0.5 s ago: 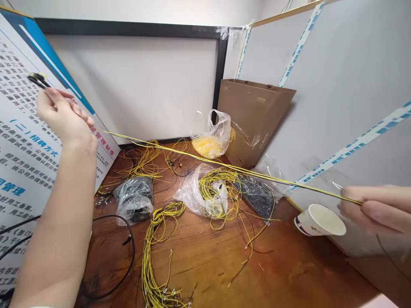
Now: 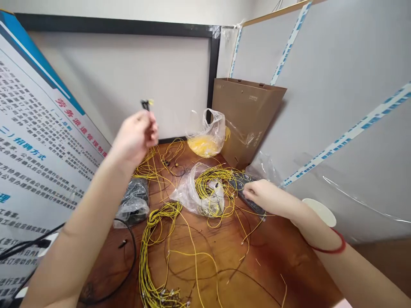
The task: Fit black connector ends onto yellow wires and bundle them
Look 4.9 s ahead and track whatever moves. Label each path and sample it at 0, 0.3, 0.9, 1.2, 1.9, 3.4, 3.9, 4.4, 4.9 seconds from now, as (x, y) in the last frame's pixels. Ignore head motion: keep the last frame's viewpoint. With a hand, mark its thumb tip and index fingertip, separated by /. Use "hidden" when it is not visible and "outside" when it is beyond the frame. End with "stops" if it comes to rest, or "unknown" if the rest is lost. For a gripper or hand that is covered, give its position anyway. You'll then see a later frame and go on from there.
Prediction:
bunch of yellow and black wires with black connectors: (172, 192) (191, 219) (197, 227) (199, 226) (196, 220) (205, 226) (208, 222) (215, 222) (219, 217)
single yellow and black wire with black connector: hidden hidden hidden hidden (220, 183) hidden hidden (280, 183) (225, 219)
left hand: (149, 114)/(154, 121) (213, 160)/(214, 172) (228, 183)/(226, 192) (221, 175)/(221, 185) (202, 154)/(201, 165) (217, 163)/(207, 175) (203, 162)/(201, 166) (212, 136)/(213, 149) (224, 146)/(225, 162)
right hand: (243, 195)/(245, 207) (229, 196)/(231, 198) (233, 184)/(236, 188) (233, 183)/(235, 186) (219, 185)/(221, 188) unknown

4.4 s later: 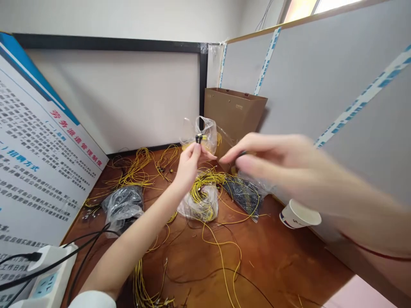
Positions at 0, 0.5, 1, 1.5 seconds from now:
single yellow and black wire with black connector: (250, 184) (212, 220) hidden hidden
left hand: (201, 142)/(203, 154) (210, 152)/(212, 167) (197, 153)/(198, 166) (200, 155)/(199, 167)
right hand: (222, 161)/(214, 160) (212, 150)/(210, 153) (222, 178)/(224, 182) (224, 179)/(223, 180)

